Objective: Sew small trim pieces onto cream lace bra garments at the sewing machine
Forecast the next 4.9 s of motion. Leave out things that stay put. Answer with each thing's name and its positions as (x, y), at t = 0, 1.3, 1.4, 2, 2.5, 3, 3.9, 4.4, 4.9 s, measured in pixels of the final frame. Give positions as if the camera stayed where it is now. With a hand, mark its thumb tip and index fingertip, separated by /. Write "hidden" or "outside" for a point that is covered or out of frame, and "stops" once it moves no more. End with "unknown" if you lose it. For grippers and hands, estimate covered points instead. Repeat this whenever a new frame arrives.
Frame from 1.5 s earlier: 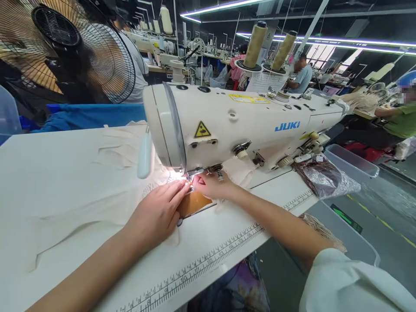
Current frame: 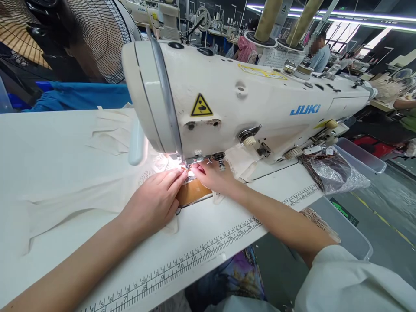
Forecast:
right hand: (197, 164)/(196, 170) (197, 163)/(197, 166) (198, 167)/(195, 165) (201, 175)/(195, 171) stops

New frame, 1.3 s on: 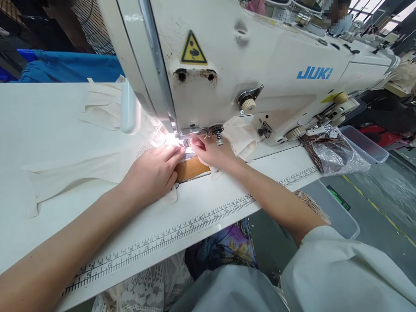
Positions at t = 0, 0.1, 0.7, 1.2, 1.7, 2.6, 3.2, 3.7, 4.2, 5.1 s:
right hand: (195, 141)/(195, 144) (196, 144)/(193, 143) (199, 152)/(193, 149) stops

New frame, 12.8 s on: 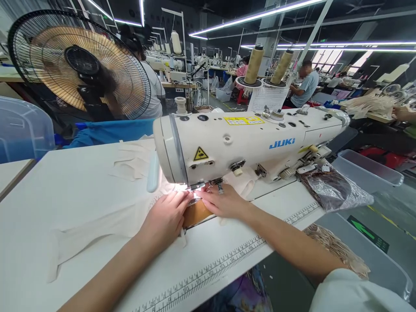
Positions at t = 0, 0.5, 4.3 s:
left hand: (177, 210)/(193, 196) (177, 212)/(191, 198) (186, 226)/(199, 214)
right hand: (205, 198)/(197, 193) (206, 198)/(201, 196) (308, 191)/(303, 192)

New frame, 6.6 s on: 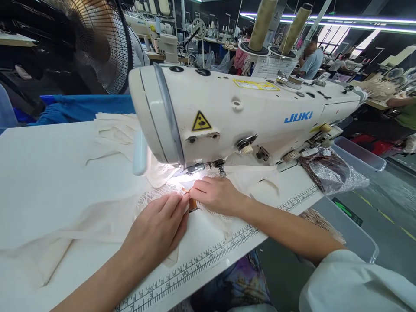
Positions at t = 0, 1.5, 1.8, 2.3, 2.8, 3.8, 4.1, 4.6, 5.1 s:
cream lace bra: (179, 192) (178, 192) (178, 191) (179, 191) (178, 191) (177, 175) (177, 171) (179, 173) (178, 174)
small brown trim bow: (187, 193) (187, 192) (188, 191) (190, 191) (189, 191) (191, 178) stops
left hand: (187, 212)/(190, 201) (183, 214)/(190, 199) (183, 214)/(190, 198) (184, 214)/(192, 195) (185, 214)/(193, 199) (181, 194)/(189, 188) (183, 190)/(189, 184) (185, 191)/(189, 183) (186, 191)/(187, 185)
right hand: (197, 190)/(199, 197) (199, 189)/(200, 195) (199, 189)/(200, 195) (196, 191)/(202, 196) (200, 197)/(197, 197) (199, 189)/(194, 181) stops

